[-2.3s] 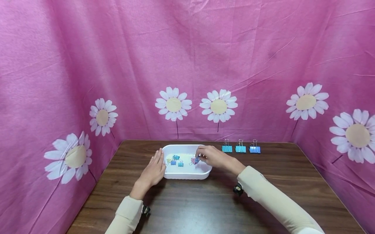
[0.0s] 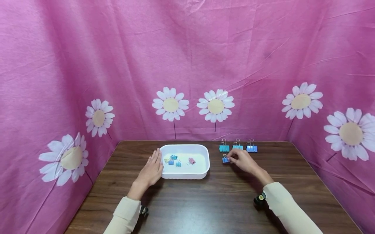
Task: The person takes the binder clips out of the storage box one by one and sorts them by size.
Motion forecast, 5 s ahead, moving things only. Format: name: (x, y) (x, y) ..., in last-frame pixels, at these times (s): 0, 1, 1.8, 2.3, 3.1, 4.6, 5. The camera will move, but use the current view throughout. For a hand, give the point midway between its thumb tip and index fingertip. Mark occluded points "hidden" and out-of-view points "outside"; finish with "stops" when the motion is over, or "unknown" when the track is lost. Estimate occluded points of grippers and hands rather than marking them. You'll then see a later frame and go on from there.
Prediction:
right hand: (233, 160) (231, 161) (229, 153) (213, 147) (190, 150) (195, 162) (194, 161)

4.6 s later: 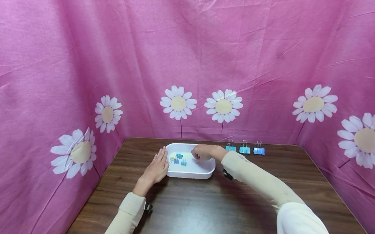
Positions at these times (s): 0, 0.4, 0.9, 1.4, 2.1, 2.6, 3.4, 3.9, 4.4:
medium pink binder clip: (197, 159) (197, 157) (199, 156) (205, 154) (220, 153) (232, 154) (245, 160) (246, 163) (246, 164)
right hand: (201, 162) (200, 161) (202, 156) (209, 154) (226, 152) (239, 153) (253, 161) (254, 163) (255, 164)

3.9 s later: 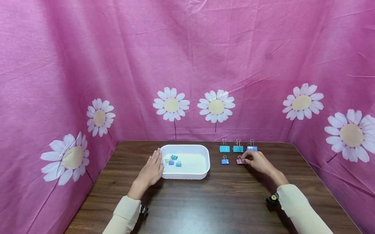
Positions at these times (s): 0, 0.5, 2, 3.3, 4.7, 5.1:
medium teal binder clip: (175, 157) (175, 157) (175, 157) (174, 158) (180, 154) (187, 151)
right hand: (248, 161) (248, 162) (198, 147) (175, 155) (183, 154) (190, 150)

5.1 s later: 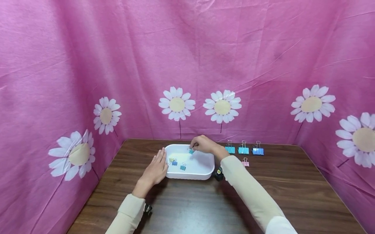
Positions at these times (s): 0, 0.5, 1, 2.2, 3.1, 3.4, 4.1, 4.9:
medium teal binder clip: (192, 151) (201, 148) (212, 149) (245, 153) (260, 162) stops
right hand: (195, 150) (205, 147) (218, 149) (253, 153) (268, 161) (270, 164) (268, 165) (267, 159)

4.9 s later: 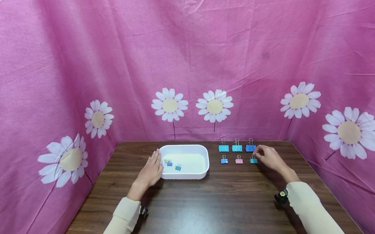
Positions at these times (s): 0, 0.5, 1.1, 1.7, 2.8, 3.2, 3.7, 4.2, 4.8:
small teal binder clip: (178, 168) (178, 168) (178, 168) (178, 168) (179, 164) (181, 161) (183, 159) (188, 155) (202, 151)
right hand: (259, 155) (232, 147) (200, 148) (179, 157) (183, 166) (184, 163) (185, 159) (192, 156) (208, 152)

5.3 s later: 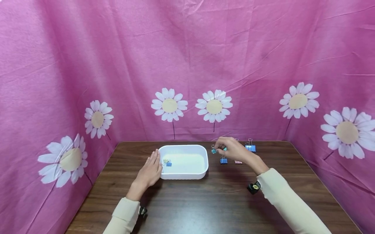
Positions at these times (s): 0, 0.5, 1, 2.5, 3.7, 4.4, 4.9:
small teal binder clip: (214, 151) (223, 154) (227, 163) (227, 175) (227, 177) (227, 177) hidden
right hand: (220, 152) (231, 155) (234, 164) (232, 175) (230, 165) (209, 152) (195, 151)

